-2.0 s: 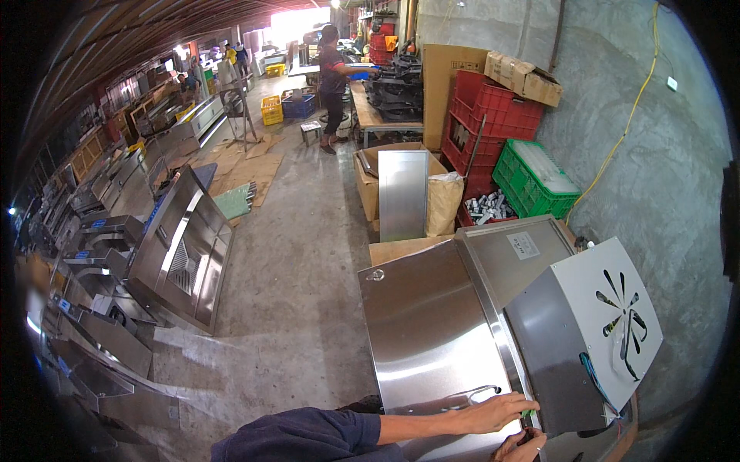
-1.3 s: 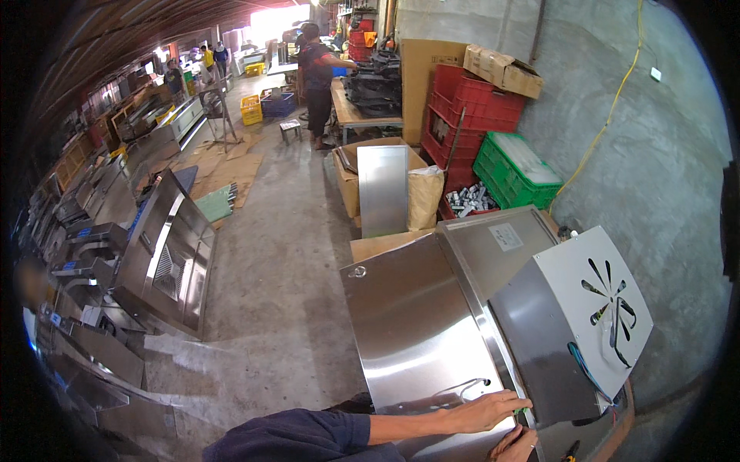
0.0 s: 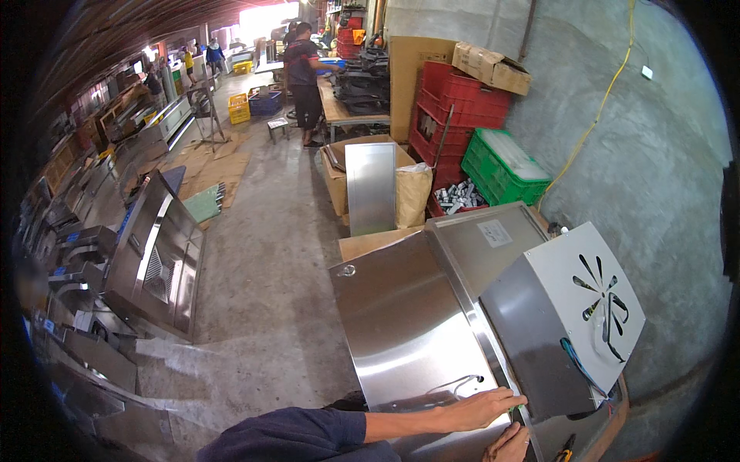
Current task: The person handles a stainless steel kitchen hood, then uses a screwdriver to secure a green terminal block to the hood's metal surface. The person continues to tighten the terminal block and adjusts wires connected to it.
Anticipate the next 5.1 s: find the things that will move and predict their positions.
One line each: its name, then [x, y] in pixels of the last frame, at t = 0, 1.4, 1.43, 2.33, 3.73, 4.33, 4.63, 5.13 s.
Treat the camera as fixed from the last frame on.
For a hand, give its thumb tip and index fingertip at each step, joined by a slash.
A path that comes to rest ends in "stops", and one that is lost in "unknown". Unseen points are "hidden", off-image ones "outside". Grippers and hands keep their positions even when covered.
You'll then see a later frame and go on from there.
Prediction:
small orange and black screwdriver: [513, 423] [509, 431] [510, 432] [509, 433] [506, 430] [499, 430] [505, 424] [514, 414]
left hand: [504, 412]/[524, 398] [492, 427]/[522, 413] [493, 427]/[522, 413] [496, 421]/[521, 408] [493, 417]/[517, 407] [490, 417]/[514, 406] [499, 407]/[517, 395] [501, 419]/[515, 405]
right hand: [514, 426]/[516, 429] [511, 433]/[508, 435] [511, 434]/[509, 436] [502, 438]/[514, 430] [506, 428]/[507, 431] [509, 422]/[497, 433] [524, 431]/[514, 433] [519, 414]/[513, 413]

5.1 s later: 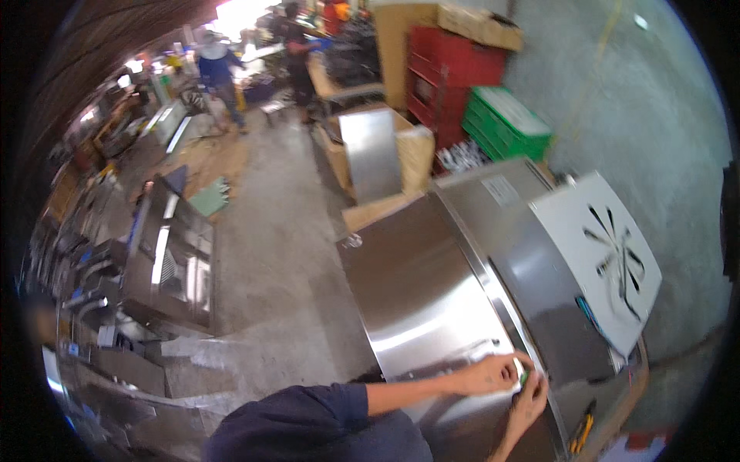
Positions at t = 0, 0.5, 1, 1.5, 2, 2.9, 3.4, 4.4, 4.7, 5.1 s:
green terminal block: [524, 377] [520, 360] [517, 360] [519, 359] [517, 361] [518, 358] [517, 357] stops
small orange and black screwdriver: [530, 376] [538, 363] [537, 362] [536, 363] [536, 364] [536, 362] stops
thin cable with wire ends: [480, 346] [510, 360] [505, 360] [511, 363] [508, 364] [509, 361] [506, 359] stops
left hand: [517, 382]/[530, 366] [509, 367]/[517, 352] [505, 366]/[502, 362] [509, 364]/[508, 356] [505, 360]/[505, 351] [505, 360]/[509, 349] [502, 357]/[505, 353] [507, 356]/[508, 346] stops
right hand: [535, 375]/[529, 374] [535, 356]/[525, 358] [531, 354]/[523, 357] [533, 355]/[523, 356] [533, 358]/[520, 360] [535, 355]/[521, 356] [532, 354]/[521, 354] [525, 350]/[519, 351] stops

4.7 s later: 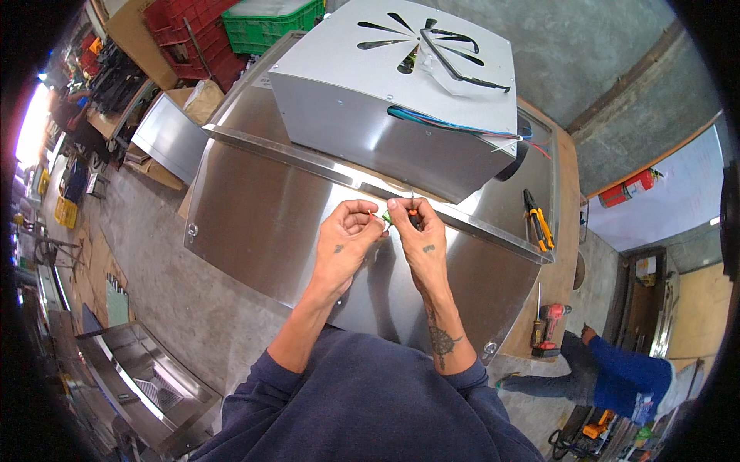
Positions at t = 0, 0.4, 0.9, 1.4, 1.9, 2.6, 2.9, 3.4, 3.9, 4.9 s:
green terminal block: [387, 219] [387, 218] [388, 225] [387, 214] [387, 215] [393, 219] [405, 220] [405, 218] [411, 218] [391, 215]
small orange and black screwdriver: [413, 211] [412, 210] [415, 212] [406, 233] [405, 233] [401, 231] [424, 237] [435, 231] [435, 232] [409, 232]
thin cable with wire ends: [380, 222] [380, 221] [382, 229] [375, 221] hidden hidden hidden [342, 236] [342, 233] hidden
left hand: [381, 222]/[374, 209] [385, 224]/[380, 207] [391, 232]/[390, 208] [384, 228]/[386, 204] [381, 229]/[387, 203] [385, 231]/[394, 205] [399, 239]/[406, 208] [400, 232]/[404, 204] [402, 230]/[407, 198] [386, 230]/[393, 200]
right hand: [392, 202]/[391, 206] [391, 204]/[390, 208] [398, 205]/[400, 201] [402, 239]/[407, 228] [401, 239]/[405, 232] [403, 241]/[408, 232] [420, 251]/[425, 236] [439, 231]/[437, 228] [432, 235]/[437, 228] [411, 240]/[421, 238]

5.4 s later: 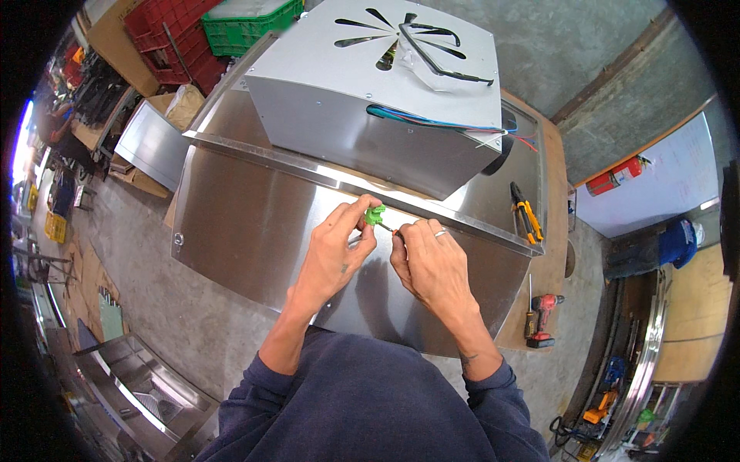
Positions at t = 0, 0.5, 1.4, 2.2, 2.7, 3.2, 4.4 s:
green terminal block: [375, 215] [377, 217] [380, 221] [395, 215] [395, 216] [398, 218] [403, 221]
small orange and black screwdriver: [393, 231] [401, 233] [397, 236] [414, 225] [415, 232] [417, 232] [419, 237]
left hand: [370, 231]/[376, 201] [373, 233]/[378, 205] [376, 236]/[382, 204] [391, 231]/[393, 201] [393, 228]/[395, 200] [394, 234]/[397, 204] [398, 234]/[405, 206]
right hand: [396, 236]/[407, 237] [399, 236]/[413, 239] [406, 241]/[418, 248] [415, 235]/[427, 231] [418, 236]/[422, 237] [418, 243]/[424, 236] [423, 240]/[428, 249]

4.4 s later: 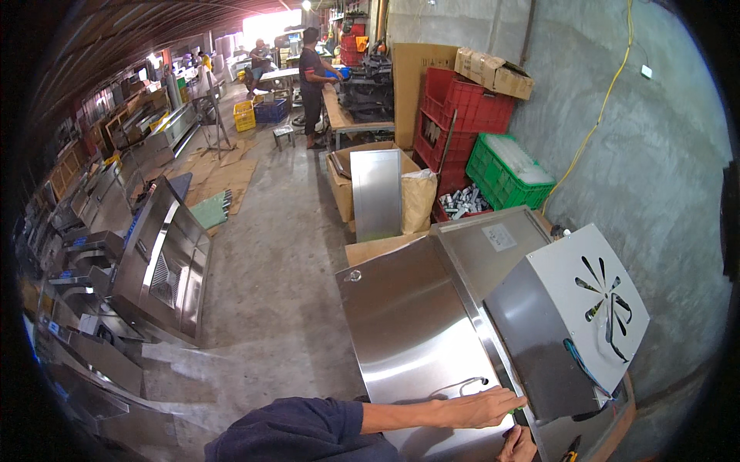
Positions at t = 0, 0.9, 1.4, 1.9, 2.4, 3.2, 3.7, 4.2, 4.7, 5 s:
green terminal block: [517, 409] [507, 407] [511, 387] [510, 390] [512, 396] [503, 393] stops
small orange and black screwdriver: [516, 424] [523, 412] [531, 395] [527, 399] [533, 402] [525, 398] [524, 396] [525, 394] [520, 397] [520, 398]
thin cable with wire ends: [466, 381] [470, 383] [501, 387] [502, 394] [497, 398] stops
left hand: [507, 414]/[527, 401] [499, 414]/[518, 398] [500, 393]/[502, 379] [502, 388]/[504, 381] [506, 384]/[504, 384] [491, 396]/[493, 387] [491, 391]/[496, 383] [494, 389]/[495, 382] [494, 395]/[495, 381] [494, 396]/[496, 380]
right hand: [517, 427]/[511, 435] [513, 409]/[508, 400] [519, 390]/[512, 389] [521, 392]/[511, 390] [522, 393]/[517, 396] [512, 397]/[505, 396] [516, 387]/[509, 393] [516, 387]/[509, 390] stops

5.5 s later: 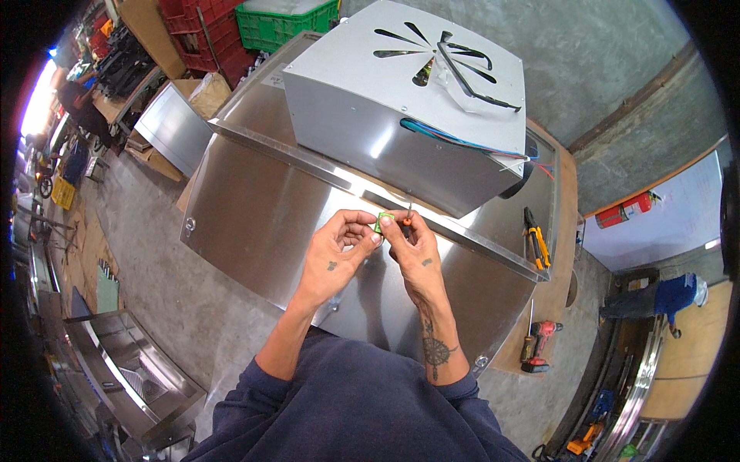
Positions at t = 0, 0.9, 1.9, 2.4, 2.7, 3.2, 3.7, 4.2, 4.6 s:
small orange and black screwdriver: [408, 219] [406, 223] [395, 238] [397, 241] [396, 242] [397, 243] [401, 242] [401, 241] [394, 238]
left hand: [379, 239]/[372, 220] [377, 236]/[381, 206] [376, 239]/[386, 210] [380, 241]/[393, 216] [381, 244]/[393, 219] [380, 243]/[392, 219] [381, 241]/[393, 215] [376, 236]/[387, 210] [376, 238]/[387, 212]
right hand: [385, 219]/[383, 220] [407, 233]/[409, 227] [398, 254]/[398, 241] [407, 257]/[400, 240] [398, 252]/[404, 245] [399, 252]/[409, 250] [401, 250]/[414, 246] [404, 252]/[411, 243] [404, 243]/[417, 253]

